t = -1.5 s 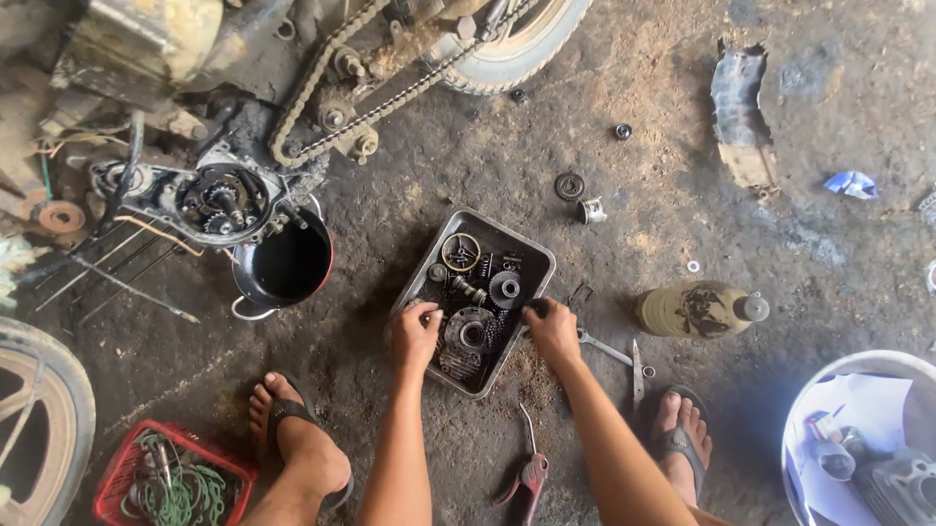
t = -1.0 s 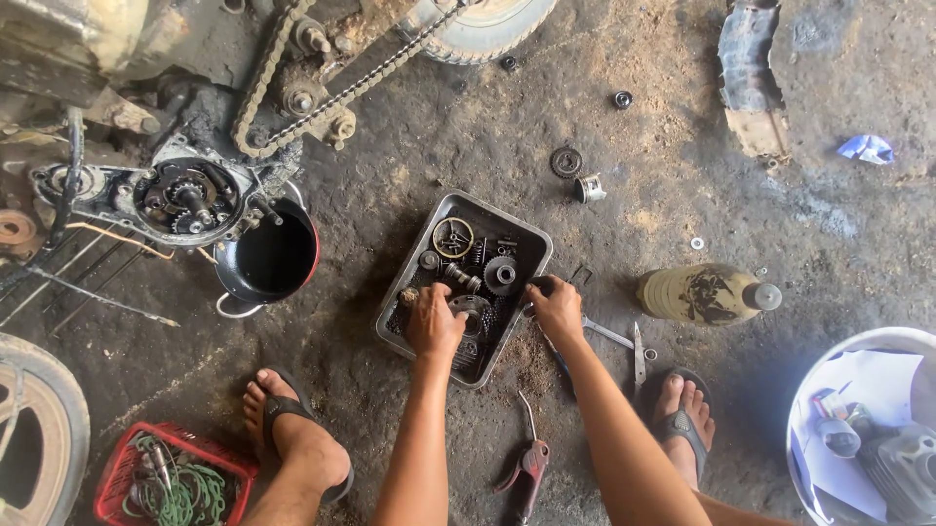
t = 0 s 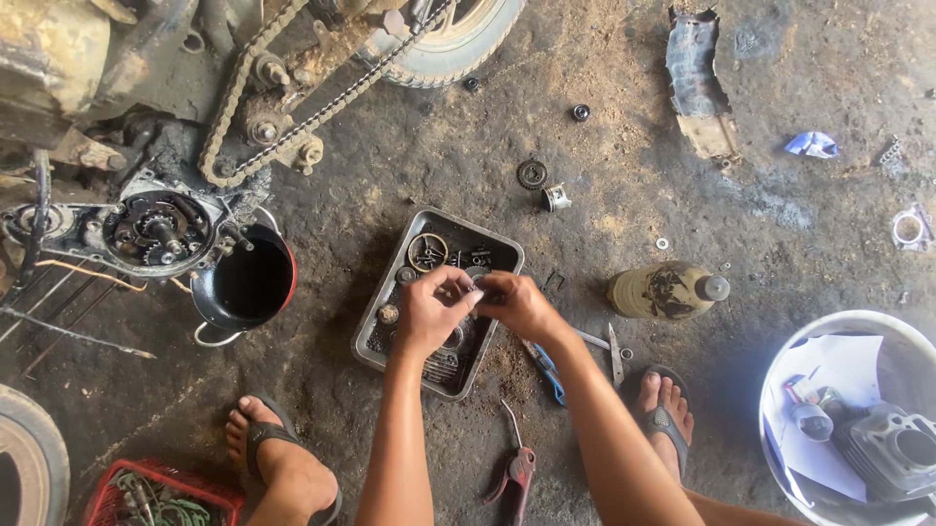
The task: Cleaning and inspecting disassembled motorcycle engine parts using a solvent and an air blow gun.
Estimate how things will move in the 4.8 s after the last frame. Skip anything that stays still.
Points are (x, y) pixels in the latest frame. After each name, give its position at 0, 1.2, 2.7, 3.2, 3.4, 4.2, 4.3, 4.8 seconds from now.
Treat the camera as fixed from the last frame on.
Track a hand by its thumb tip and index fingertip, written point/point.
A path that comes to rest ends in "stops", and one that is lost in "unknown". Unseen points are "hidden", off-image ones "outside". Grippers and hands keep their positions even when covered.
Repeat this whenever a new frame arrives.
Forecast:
small dark timing chain: (491, 294) (555, 156) stops
round metal flanged disc: (456, 335) (456, 335) (428, 313) (423, 345) (427, 341) (426, 298) (446, 283) (518, 263)
left hand: (475, 294)/(470, 285) (425, 313)/(416, 301) (414, 306)/(413, 298) (419, 336)/(418, 325) (419, 332)/(418, 322) (398, 282)/(401, 276) (396, 278)/(397, 271) (425, 298)/(421, 293)
right hand: (475, 312)/(476, 293) (510, 282)/(515, 276) (463, 295)/(471, 270) (448, 323)/(455, 323) (453, 310)/(464, 310) (456, 299)/(453, 296) (472, 285)/(470, 285) (541, 272)/(538, 274)

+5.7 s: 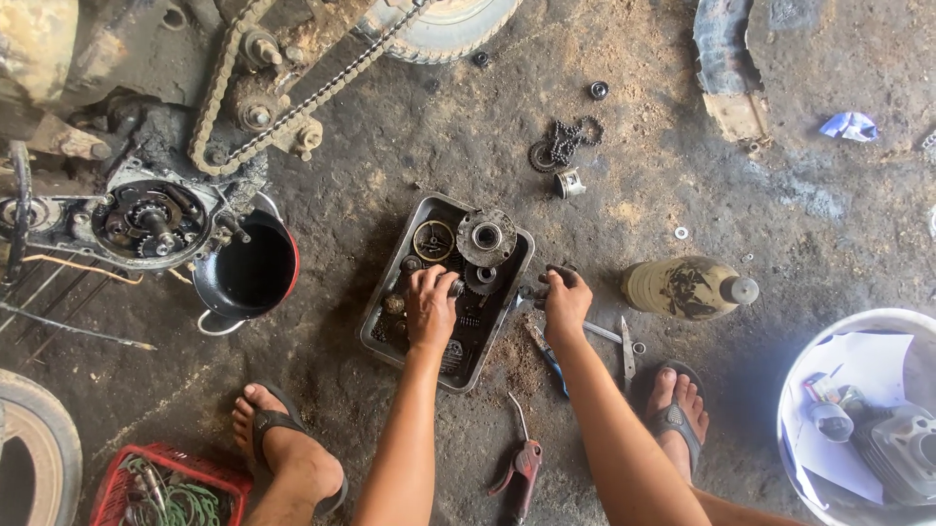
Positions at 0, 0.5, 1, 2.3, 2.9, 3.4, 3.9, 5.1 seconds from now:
plastic solvent bottle: (686, 288) (686, 288) (686, 288) (615, 266) (589, 273) (599, 261) (552, 270) (558, 276)
left hand: (453, 299)/(455, 276) (473, 349)/(465, 343) (471, 353)/(474, 347) (465, 312)/(460, 305) (466, 319)/(462, 317) (466, 329)/(452, 317) (459, 294)/(465, 299) (448, 274)/(464, 279)
right hand: (552, 271)/(548, 268) (550, 271)/(545, 267) (554, 274)/(547, 271) (664, 260)/(614, 246) (644, 260)/(625, 239) (619, 258)/(647, 238) (530, 288)/(589, 252) (524, 300)/(564, 273)

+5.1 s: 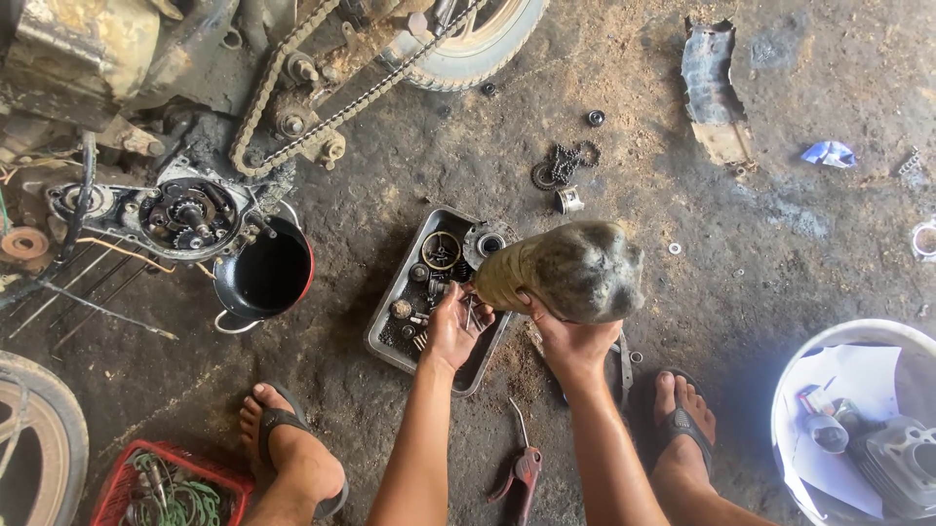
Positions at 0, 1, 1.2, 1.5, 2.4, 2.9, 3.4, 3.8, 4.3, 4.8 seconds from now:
plastic solvent bottle: (559, 273) (563, 274) (557, 276) (550, 274) (579, 276) (582, 271) (621, 266) (632, 283) (636, 293) (636, 293)
bunch of thin engine valves: (471, 311) (464, 302) (460, 303) (462, 307) (476, 303) (470, 295) (471, 288) (465, 288) (461, 286) (468, 275)
left hand: (456, 284)/(471, 289) (470, 294)/(475, 286) (442, 277)/(469, 290) (432, 272)/(472, 269) (469, 286)/(481, 266) (485, 292)/(481, 265) (474, 284)/(469, 254) (475, 284)/(464, 255) (468, 282)/(461, 258) (471, 272)/(466, 252)
right hand: (528, 297)/(564, 274) (524, 308)/(563, 270) (521, 310)/(561, 270) (516, 310)/(549, 276) (540, 295)/(584, 269) (543, 291)/(586, 268) (645, 259)/(656, 258) (649, 283)/(605, 278) (612, 330)/(585, 326) (514, 469)/(534, 458)

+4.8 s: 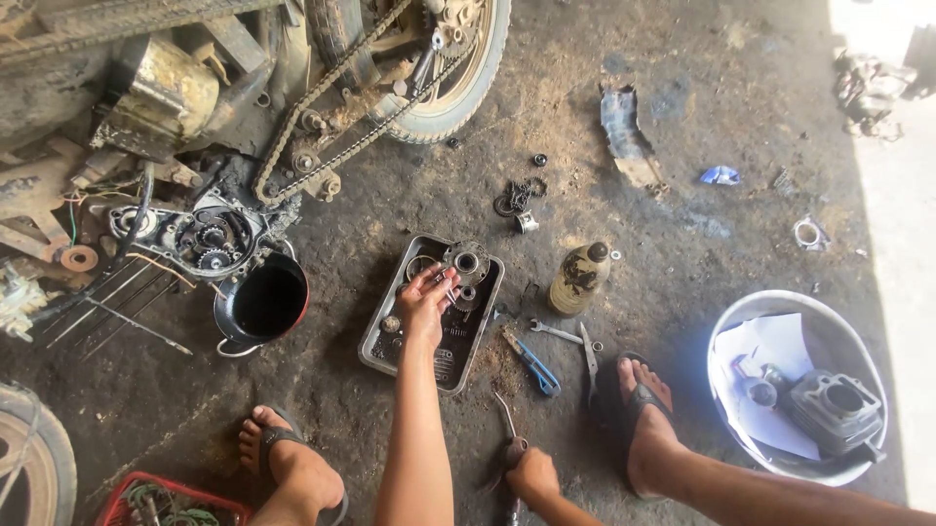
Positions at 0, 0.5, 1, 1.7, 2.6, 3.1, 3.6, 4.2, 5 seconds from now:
red air blow gun: (516, 454) (487, 393) (469, 354) (463, 354) (462, 329) (477, 321) (520, 344) (530, 342) (530, 375)
bunch of thin engine valves: (445, 282) (441, 270) (439, 267) (424, 267) (419, 273) (395, 268) (699, 374) hidden hidden
left hand: (447, 278)/(441, 264) (454, 271)/(445, 252) (453, 271)/(447, 254) (427, 266)/(420, 250) (421, 274)/(412, 258) (397, 260)/(382, 249) (711, 378)/(711, 363) (728, 381)/(722, 371) (435, 330)/(439, 314)
right hand: (510, 477)/(528, 464) (485, 409)/(485, 396) (469, 372)/(477, 347) (464, 372)/(472, 359) (451, 364)/(463, 353) (448, 359)/(461, 346) (688, 405)/(654, 381) (651, 383)/(638, 372) (528, 400)/(538, 387)

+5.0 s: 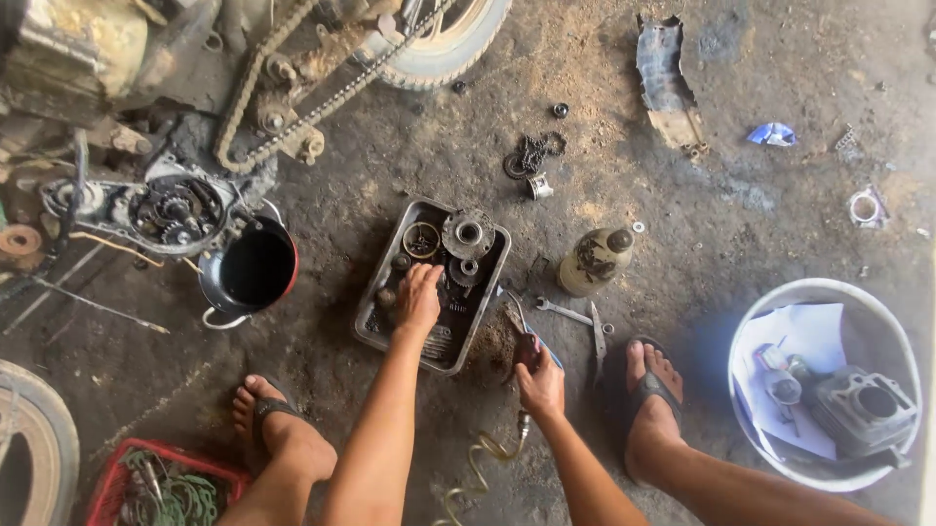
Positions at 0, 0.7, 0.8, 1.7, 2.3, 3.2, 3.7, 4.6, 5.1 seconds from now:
plastic solvent bottle: (595, 260) (595, 260) (595, 260) (564, 266) (513, 250) (498, 255) (495, 255) (505, 238) (518, 240)
red air blow gun: (528, 352) (512, 404) stops
short steel camshaft: hidden (369, 300) (360, 289) (434, 288) (426, 279) (419, 279) (419, 278) (417, 276) (426, 278)
left hand: (430, 281)/(437, 264) (363, 267)/(358, 269) (370, 271)/(366, 274) (419, 270)/(440, 272) (412, 270)/(426, 271) (404, 268)/(415, 273) (405, 269)/(416, 270) (425, 270)/(423, 267) (405, 262)/(431, 253)
right hand: (523, 364)/(535, 351) (559, 325)/(575, 319) (578, 306)/(573, 306) (609, 250)/(580, 249) (490, 269)/(537, 245) (472, 278)/(493, 262) (467, 280)/(488, 262) (479, 267)/(508, 244) (489, 265)/(525, 245)

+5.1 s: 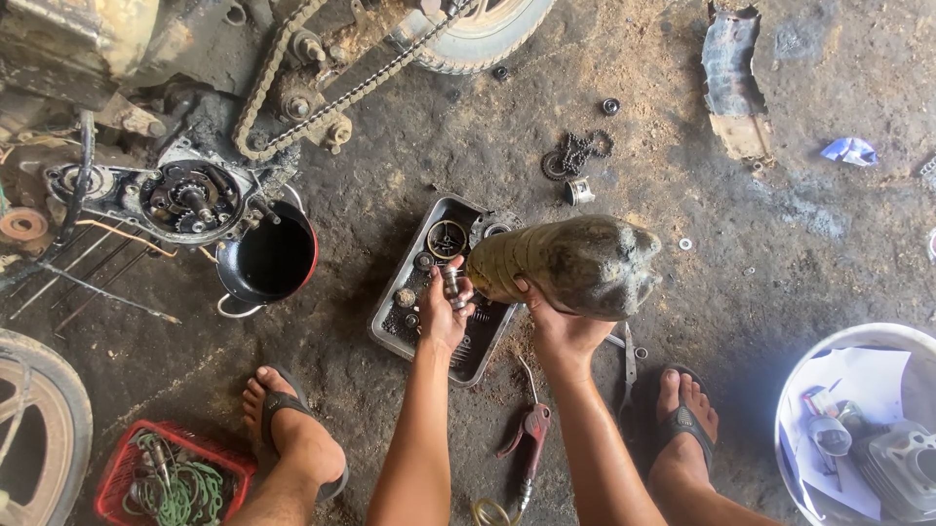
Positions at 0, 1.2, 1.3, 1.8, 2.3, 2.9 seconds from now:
left hand: (433, 269)/(461, 260) (460, 271)/(454, 254) (455, 270)/(453, 251) (469, 274)/(446, 245) (477, 276)/(463, 255) (473, 274)/(470, 255)
right hand: (525, 286)/(564, 265) (517, 292)/(565, 263) (517, 293)/(568, 264) (517, 292)/(567, 265) (514, 296)/(557, 267) (513, 301)/(549, 272)

